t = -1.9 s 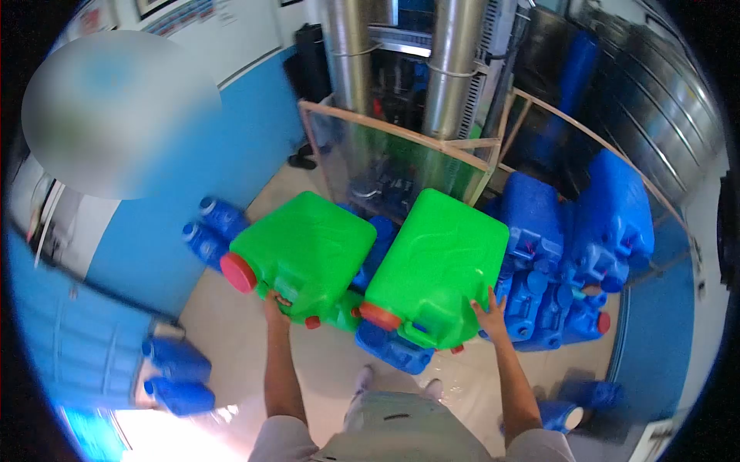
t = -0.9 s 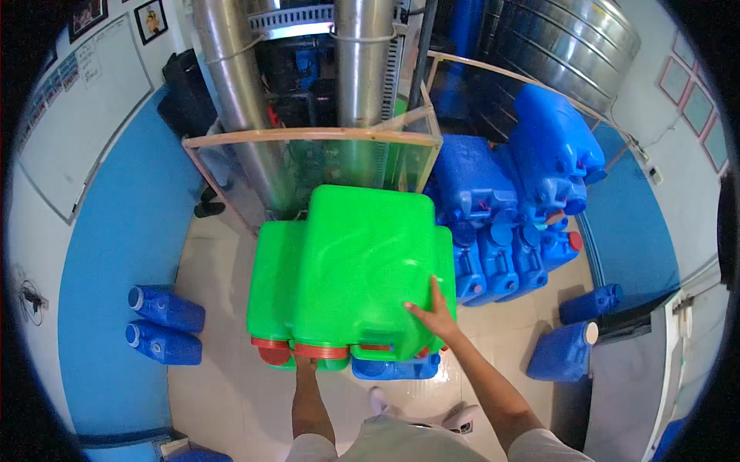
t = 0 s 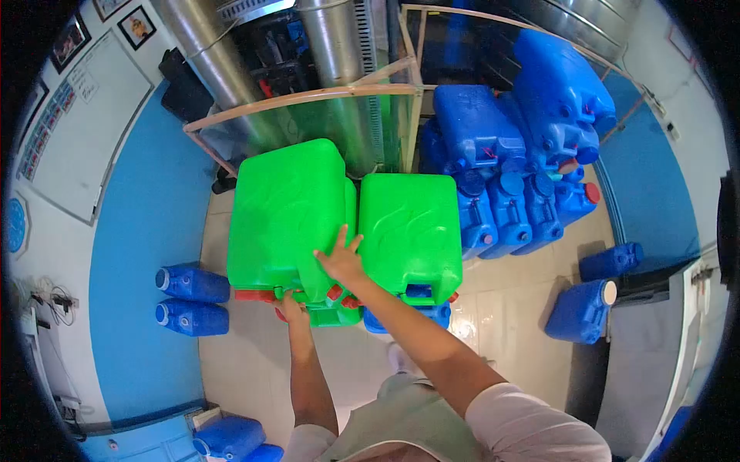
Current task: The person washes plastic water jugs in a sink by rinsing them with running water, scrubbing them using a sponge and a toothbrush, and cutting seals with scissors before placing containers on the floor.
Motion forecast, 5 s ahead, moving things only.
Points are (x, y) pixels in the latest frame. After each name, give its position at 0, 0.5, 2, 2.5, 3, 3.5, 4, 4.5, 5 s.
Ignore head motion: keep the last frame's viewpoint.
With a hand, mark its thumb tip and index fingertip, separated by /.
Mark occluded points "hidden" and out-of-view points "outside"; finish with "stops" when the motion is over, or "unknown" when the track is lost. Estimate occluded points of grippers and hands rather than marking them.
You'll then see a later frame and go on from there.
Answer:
green jug with red cap: (287, 222) (334, 221) hidden hidden hidden hidden hidden hidden hidden
blue wide-mouth water jug: (578, 313) (578, 313) (667, 302) hidden hidden (683, 368) (690, 362) stops
beige round jug cap: (608, 293) (608, 293) (677, 272) hidden hidden (682, 384) (691, 365) stops
white printed plastic cap seal: hidden hidden (682, 283) hidden hidden (683, 388) hidden hidden hidden
left hand: (289, 288)/(281, 287) (335, 288)/(324, 295) (680, 266)/(679, 264) unknown
right hand: (314, 251)/(351, 223) (470, 299)/(484, 278) (680, 318)/(677, 316) unknown

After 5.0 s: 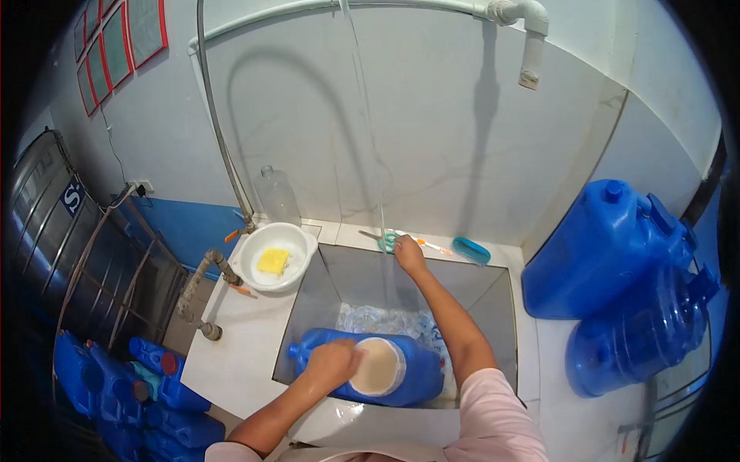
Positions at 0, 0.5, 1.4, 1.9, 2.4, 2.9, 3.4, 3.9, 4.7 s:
beige round jug cap: (376, 366) (375, 365) (335, 360) (324, 358) (334, 350) (336, 347) (340, 342) (315, 276) (307, 322)
teal-handled scissors: (385, 241) (411, 265) (325, 316) (346, 366) (357, 361) (368, 326) (362, 311) (448, 301) (398, 241)
white printed plastic cap seal: (399, 367) (398, 365) (362, 379) (303, 334) (315, 324) (329, 322) (337, 318) (426, 318) hidden
left hand: (367, 352)/(353, 346) (373, 348)/(364, 325) (315, 357)/(316, 353) (314, 347)/(309, 329) (327, 336)/(323, 323) (337, 336)/(332, 322) (350, 330)/(343, 314) (313, 296)/(298, 287) (287, 316)/(299, 311)
right hand: (395, 245)/(397, 241) (415, 272)/(417, 277) (313, 324)/(316, 330) (347, 374)/(341, 397) (368, 365)/(350, 387) (364, 336)/(372, 327) (362, 321)/(364, 311) (448, 303)/(456, 301) (299, 273)/(305, 279)

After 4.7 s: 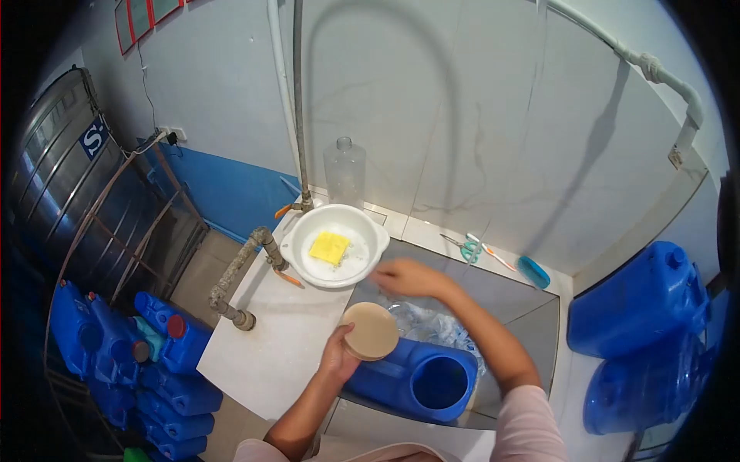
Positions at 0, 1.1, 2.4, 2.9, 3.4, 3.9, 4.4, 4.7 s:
blue wide-mouth water jug: (407, 377) (407, 377) (441, 343) (441, 333) (402, 345) (401, 346) (413, 349) (443, 357)
beige round jug cap: (370, 330) (418, 328) (293, 321) stops
yellow and green sponge: (330, 247) (414, 290) (507, 297) (475, 315) (450, 327) (457, 321) (461, 287) (495, 317)
left hand: (351, 325)/(362, 317) (398, 304)/(421, 302) (445, 339)/(432, 332) (437, 316)/(418, 319) (380, 324)/(371, 337) (379, 323)/(370, 333) (403, 338)/(391, 339) (467, 365)/(447, 356)
right hand: (378, 279)/(381, 285) (418, 305)/(422, 287) (504, 308)/(514, 297) (435, 345)/(433, 336) (446, 328)/(450, 324) (452, 323)/(451, 322) (468, 295)/(465, 286) (508, 316)/(495, 309)

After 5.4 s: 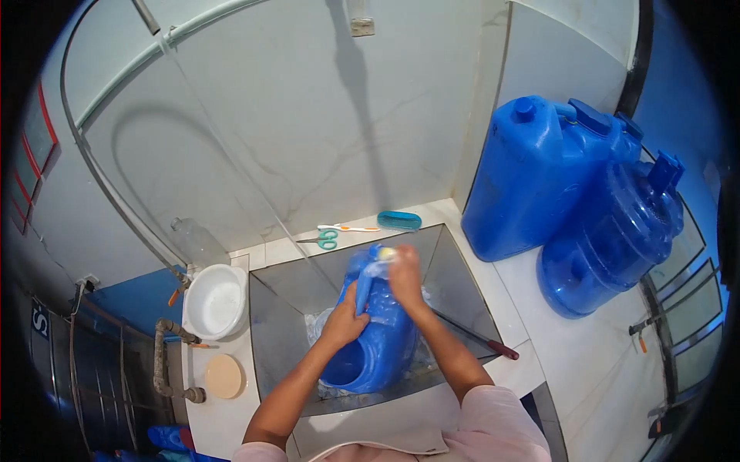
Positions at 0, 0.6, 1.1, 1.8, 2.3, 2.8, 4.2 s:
blue wide-mouth water jug: (375, 329) (347, 345) (331, 341) (339, 334) (340, 328) (345, 339) (365, 379)
yellow and green sponge: (387, 254) (340, 285) (331, 345) (329, 324) (373, 263) (323, 271) hidden
left hand: (368, 314)/(352, 279) (331, 344)/(324, 320) (280, 333)/(278, 328) (293, 312)/(279, 304) (317, 317)/(302, 318) (329, 339)/(328, 334) (380, 427)/(381, 423)
right hand: (387, 262)/(392, 253) (342, 277)/(334, 277) (329, 360)/(329, 337) (327, 341)/(330, 312) (372, 275)/(376, 265) (337, 279)/(332, 271) (402, 367)/(394, 358)

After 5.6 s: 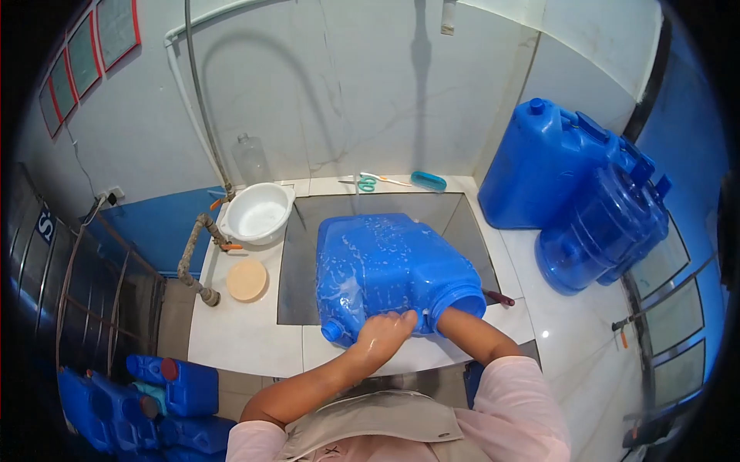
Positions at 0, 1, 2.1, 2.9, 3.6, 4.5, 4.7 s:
blue wide-mouth water jug: (391, 275) (365, 271) (367, 238) (355, 261) (354, 239) hidden hidden
teal-handled scissors: (363, 182) (363, 182) (363, 182) (360, 182) (409, 196) (422, 209) (417, 219)
yellow and green sponge: hidden (340, 220) (269, 207) stops
left hand: (404, 327)/(403, 323) (352, 266)/(353, 249) (355, 221)/(344, 208) (337, 273)/(330, 264) (288, 239)/(287, 231) unknown
right hand: (396, 276)/(386, 268) (353, 221)/(348, 219) (347, 178)/(345, 180) (369, 186)/(368, 185) (415, 200)/(415, 194) (437, 210)/(436, 201) (430, 212)/(430, 206)

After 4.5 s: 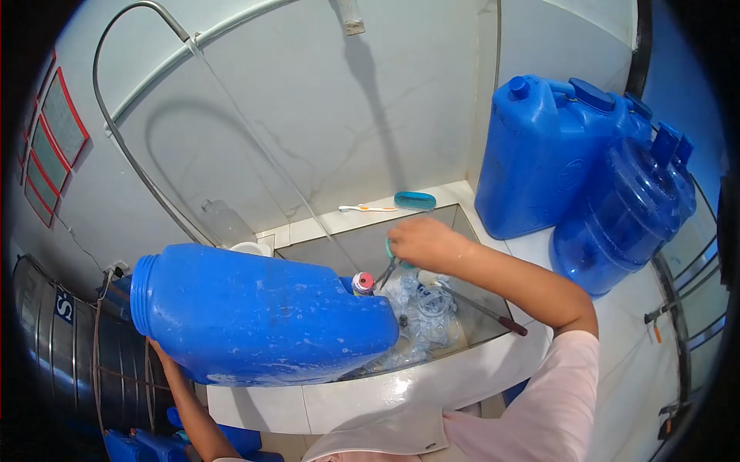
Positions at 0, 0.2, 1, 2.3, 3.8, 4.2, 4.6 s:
blue wide-mouth water jug: hidden hidden hidden hidden (342, 307) (344, 307) (354, 286)
teal-handled scissors: (390, 264) (385, 277) (416, 300) (384, 270) (316, 220) stops
right hand: (407, 262)/(404, 253) (399, 266)/(399, 259) (430, 301)/(433, 294) (386, 274)/(382, 255) (323, 225)/(327, 229) (323, 231)/(320, 237) (311, 228)/(310, 233)

